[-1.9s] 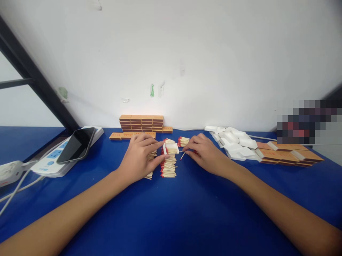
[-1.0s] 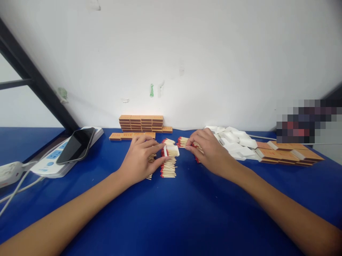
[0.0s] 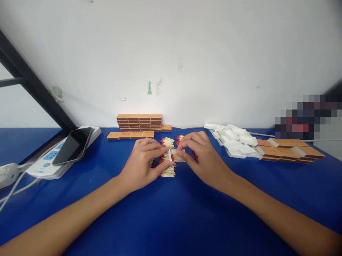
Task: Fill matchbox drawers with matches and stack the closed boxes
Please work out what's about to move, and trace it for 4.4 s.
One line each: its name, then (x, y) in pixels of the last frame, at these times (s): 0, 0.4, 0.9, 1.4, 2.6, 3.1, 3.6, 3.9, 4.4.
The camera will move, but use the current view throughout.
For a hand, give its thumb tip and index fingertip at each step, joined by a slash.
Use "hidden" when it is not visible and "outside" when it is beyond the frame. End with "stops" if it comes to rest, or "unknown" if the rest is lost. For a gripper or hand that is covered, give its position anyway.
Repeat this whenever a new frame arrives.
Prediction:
white matchbox drawer: (177, 155) (172, 148) (175, 156) (175, 155) (176, 154) (176, 156) (171, 148) stops
left hand: (175, 163)/(172, 150) (170, 158)/(167, 145) (173, 164)/(172, 151) (173, 163)/(172, 150) (174, 163)/(171, 150) (174, 164)/(172, 151) (169, 157)/(166, 144) stops
right hand: (181, 148)/(180, 152) (189, 146)/(186, 147) (187, 149)/(186, 149) (186, 148)/(184, 146) (182, 150)/(181, 152) (180, 154)/(181, 155) (188, 147)/(185, 146) (188, 149)/(189, 151) (188, 146)/(189, 150)

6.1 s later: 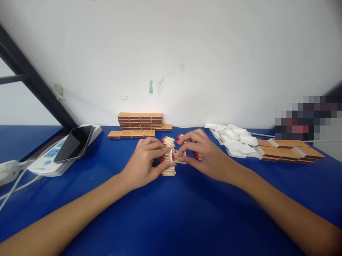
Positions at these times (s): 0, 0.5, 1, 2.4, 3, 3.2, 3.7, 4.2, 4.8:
white matchbox drawer: (178, 156) (178, 157) (179, 157) (179, 158) (172, 147) stops
left hand: (176, 164)/(175, 152) (176, 165)/(175, 152) (176, 165)/(176, 151) (177, 166)/(176, 153) (171, 156)/(167, 145) (171, 156)/(168, 144) (169, 154)/(167, 142) stops
right hand: (180, 157)/(179, 157) (181, 155)/(182, 156) (182, 154)/(182, 155) (182, 156)/(180, 155) (189, 144)/(188, 145) (188, 145)/(188, 147) (188, 148)/(188, 149) (189, 147)/(191, 151) (190, 150)/(191, 153)

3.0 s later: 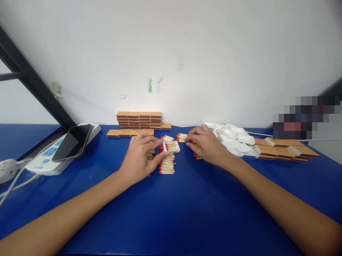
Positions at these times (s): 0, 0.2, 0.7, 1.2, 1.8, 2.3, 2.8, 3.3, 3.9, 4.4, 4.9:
red-tipped match: hidden hidden (183, 150) (184, 150) (184, 152) (176, 146) hidden hidden hidden hidden hidden
right hand: (188, 143)/(186, 143) (187, 144)/(187, 146) (187, 146)/(187, 148) (188, 146)/(190, 150) (189, 149)/(190, 152) (181, 146)/(181, 149) (187, 145)/(186, 146) (186, 147)/(184, 146) (184, 149)/(185, 151) (185, 142)/(185, 145) (182, 145)/(180, 146)

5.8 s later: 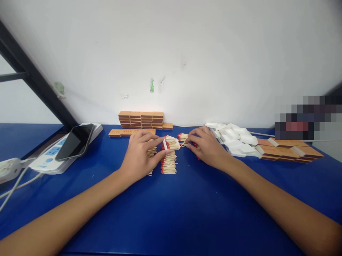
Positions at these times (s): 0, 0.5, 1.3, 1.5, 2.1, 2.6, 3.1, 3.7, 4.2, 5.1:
white matchbox drawer: (172, 144) (172, 144) (171, 145) (172, 145) (172, 145) (172, 146) (172, 146) (172, 146) (177, 151) (172, 146)
left hand: (171, 151)/(168, 141) (171, 152)/(169, 140) (170, 152)/(168, 140) (170, 152)/(168, 140) (170, 152)/(168, 140) (171, 153)/(168, 141) (170, 153)/(168, 141) (171, 154)/(167, 142) (175, 159)/(173, 146) (170, 153)/(168, 142)
right hand: (188, 144)/(187, 145) (189, 145)/(190, 148) (189, 148)/(191, 151) (189, 146)/(191, 149) (189, 148)/(190, 151) (188, 150)/(190, 153) (188, 151)/(190, 153) (189, 150)/(191, 153) (182, 149)/(181, 152) (189, 149)/(188, 151)

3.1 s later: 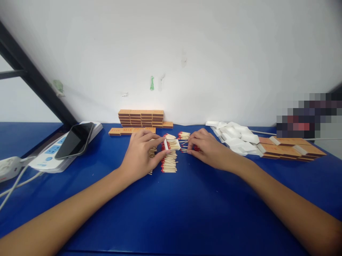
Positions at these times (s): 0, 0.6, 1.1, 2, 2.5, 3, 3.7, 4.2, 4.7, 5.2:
white matchbox drawer: (172, 144) (172, 145) (177, 150) (172, 144) (172, 144) (178, 151) (172, 144) (173, 145) (176, 147) (177, 147)
red-tipped match: (185, 151) (185, 151) (178, 148) hidden hidden hidden hidden hidden hidden hidden
left hand: (171, 152)/(168, 140) (171, 152)/(168, 140) (175, 157)/(174, 145) (171, 151)/(169, 140) (171, 152)/(169, 141) (176, 158)/(175, 146) (172, 151)/(168, 140) (171, 153)/(169, 141) (174, 155)/(172, 143) (175, 154)/(172, 144)
right hand: (189, 150)/(190, 152) (189, 148)/(191, 151) (183, 147)/(182, 150) (189, 148)/(188, 149) (189, 143)/(190, 148) (182, 148)/(182, 150) (188, 143)/(185, 144) (186, 140)/(186, 142) (183, 144)/(181, 145) (183, 145)/(182, 146)

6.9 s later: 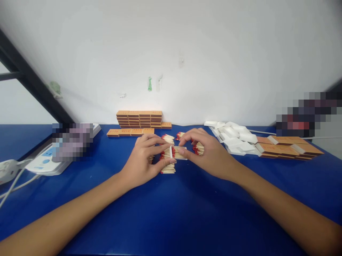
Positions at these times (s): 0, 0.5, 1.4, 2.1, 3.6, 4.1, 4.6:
white matchbox drawer: (178, 152) (175, 148) (170, 142) (170, 143) (170, 144) (170, 143) (177, 150)
left hand: (176, 160)/(176, 147) (173, 155)/(171, 144) (169, 150)/(166, 140) (168, 150)/(166, 139) (169, 151)/(167, 140) (169, 152)/(167, 140) (174, 158)/(174, 145)
right hand: (179, 148)/(181, 147) (187, 139)/(186, 141) (188, 141)/(186, 140) (186, 143)/(189, 143) (187, 145)/(187, 148) (188, 142)/(189, 146) (180, 146)/(180, 148)

